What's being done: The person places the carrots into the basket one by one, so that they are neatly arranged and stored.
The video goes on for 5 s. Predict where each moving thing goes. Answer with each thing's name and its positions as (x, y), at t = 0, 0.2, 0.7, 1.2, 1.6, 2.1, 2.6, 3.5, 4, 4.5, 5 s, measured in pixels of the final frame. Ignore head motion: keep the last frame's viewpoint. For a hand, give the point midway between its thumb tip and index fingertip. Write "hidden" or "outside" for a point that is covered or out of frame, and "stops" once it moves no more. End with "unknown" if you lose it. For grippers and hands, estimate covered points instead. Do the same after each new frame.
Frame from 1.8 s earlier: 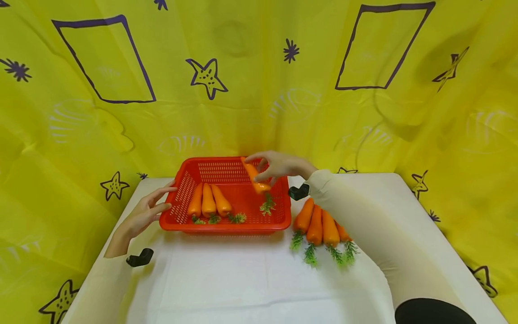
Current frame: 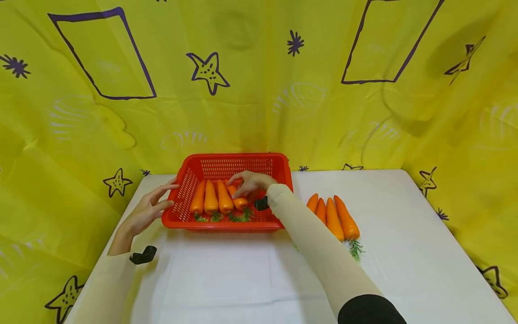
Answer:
right hand: (233, 192) (233, 193) (235, 191) (243, 176) (272, 172) (321, 185) (348, 197) (345, 212) (345, 213) (345, 213) (349, 208)

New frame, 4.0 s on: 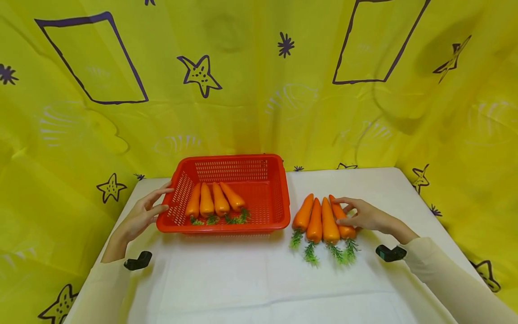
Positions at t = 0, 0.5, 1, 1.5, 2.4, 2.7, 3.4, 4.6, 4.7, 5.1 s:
orange toy carrot: (342, 220) (343, 219) (347, 213) (348, 190) (309, 171) (283, 172) (251, 180) (244, 194) stops
right hand: (339, 213) (339, 213) (343, 207) (349, 183) (308, 166) (280, 166) (246, 175) (239, 189) stops

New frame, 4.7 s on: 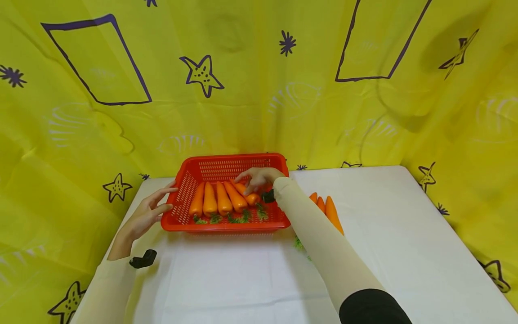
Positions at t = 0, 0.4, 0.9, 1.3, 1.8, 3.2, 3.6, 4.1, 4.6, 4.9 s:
right hand: (243, 189) (241, 190) (243, 189) (249, 180) (275, 175) (334, 204) (333, 214) (331, 219) stops

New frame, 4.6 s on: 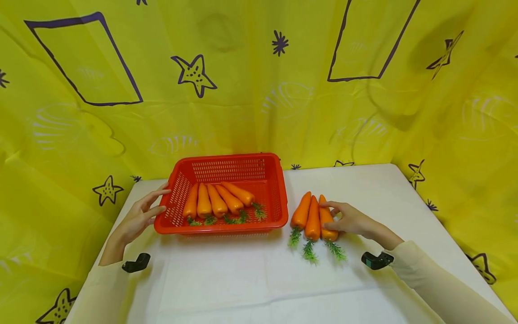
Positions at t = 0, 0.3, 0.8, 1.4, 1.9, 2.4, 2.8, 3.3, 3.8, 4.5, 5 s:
orange toy carrot: (327, 221) (328, 221) (330, 216) (327, 207) (291, 187) (238, 179) (213, 184) (198, 193) (195, 197) stops
right hand: (325, 217) (326, 217) (330, 212) (327, 203) (290, 183) (236, 176) (210, 182) (195, 189) stops

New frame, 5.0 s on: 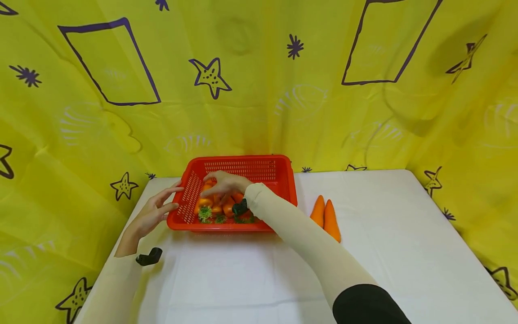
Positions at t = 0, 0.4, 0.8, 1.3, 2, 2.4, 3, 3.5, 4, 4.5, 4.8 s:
orange toy carrot: (331, 223) (331, 223) (331, 223) (331, 223) (331, 223) (331, 223) (331, 225) (330, 224) (330, 225) (334, 223) (336, 214)
right hand: (205, 189) (218, 183) (243, 181) (294, 184) (333, 200) (337, 207) (330, 218) (328, 219) (329, 219) (332, 214) (336, 204)

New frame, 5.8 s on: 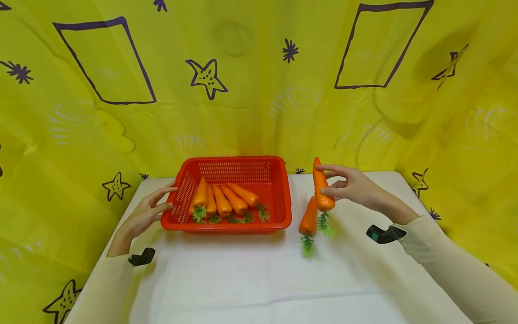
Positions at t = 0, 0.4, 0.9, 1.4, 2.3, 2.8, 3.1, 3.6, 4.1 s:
orange toy carrot: (322, 188) (293, 180) (252, 177) (229, 186) (218, 195) stops
right hand: (322, 180) (291, 173) (249, 172) (225, 180) (214, 190) (212, 190) (211, 190) (217, 187) (241, 181)

